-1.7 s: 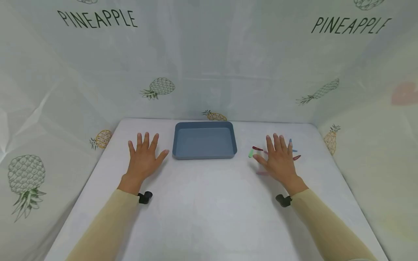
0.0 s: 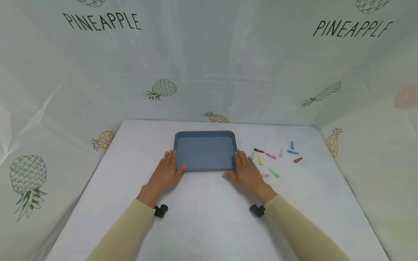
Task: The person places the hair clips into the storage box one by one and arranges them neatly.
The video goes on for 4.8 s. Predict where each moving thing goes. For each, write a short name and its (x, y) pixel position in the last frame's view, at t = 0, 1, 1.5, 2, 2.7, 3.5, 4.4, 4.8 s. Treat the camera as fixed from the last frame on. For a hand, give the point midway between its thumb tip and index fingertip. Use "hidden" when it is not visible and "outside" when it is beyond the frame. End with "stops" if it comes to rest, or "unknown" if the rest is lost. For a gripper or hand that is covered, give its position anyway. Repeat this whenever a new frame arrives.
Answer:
blue rectangular tray: (205, 152) (205, 167) stops
left hand: (179, 160) (175, 179) unknown

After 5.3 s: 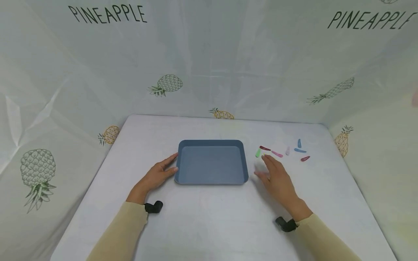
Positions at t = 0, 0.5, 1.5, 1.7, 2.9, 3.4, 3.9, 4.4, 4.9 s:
green hair clip: (281, 172) (281, 172) (280, 170) (280, 169) (286, 167) (287, 169) (281, 163) (260, 154) (234, 147)
right hand: (262, 167) (289, 160) (285, 170) (284, 170) (291, 169) (293, 168) (286, 160) (265, 151) (238, 145)

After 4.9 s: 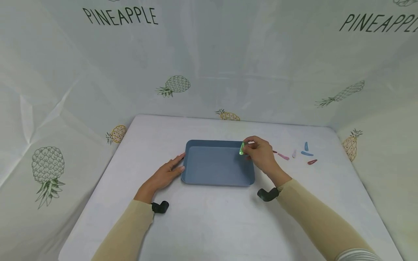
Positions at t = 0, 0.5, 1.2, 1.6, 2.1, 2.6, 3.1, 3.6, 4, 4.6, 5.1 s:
green hair clip: (242, 149) (215, 146) (200, 154) (198, 158) (196, 160) stops
right hand: (245, 146) (216, 143) (200, 152) (198, 156) stops

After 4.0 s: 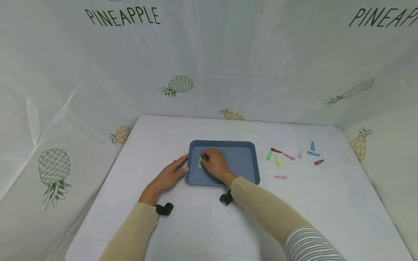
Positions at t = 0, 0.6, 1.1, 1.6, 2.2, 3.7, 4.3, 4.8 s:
right hand: (201, 161) (200, 161) (201, 159) (202, 155) (214, 149) (276, 156) (287, 171) (286, 178)

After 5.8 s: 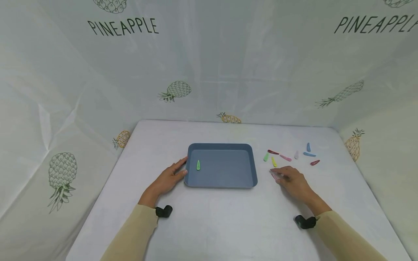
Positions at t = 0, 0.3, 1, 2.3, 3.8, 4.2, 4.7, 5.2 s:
light pink hair clip: (274, 175) (276, 175) (282, 173) (263, 154) (222, 150) (212, 155) (206, 159) (205, 160)
right hand: (278, 177) (279, 177) (288, 172) (267, 151) (224, 148) (213, 152) (207, 157) (206, 158)

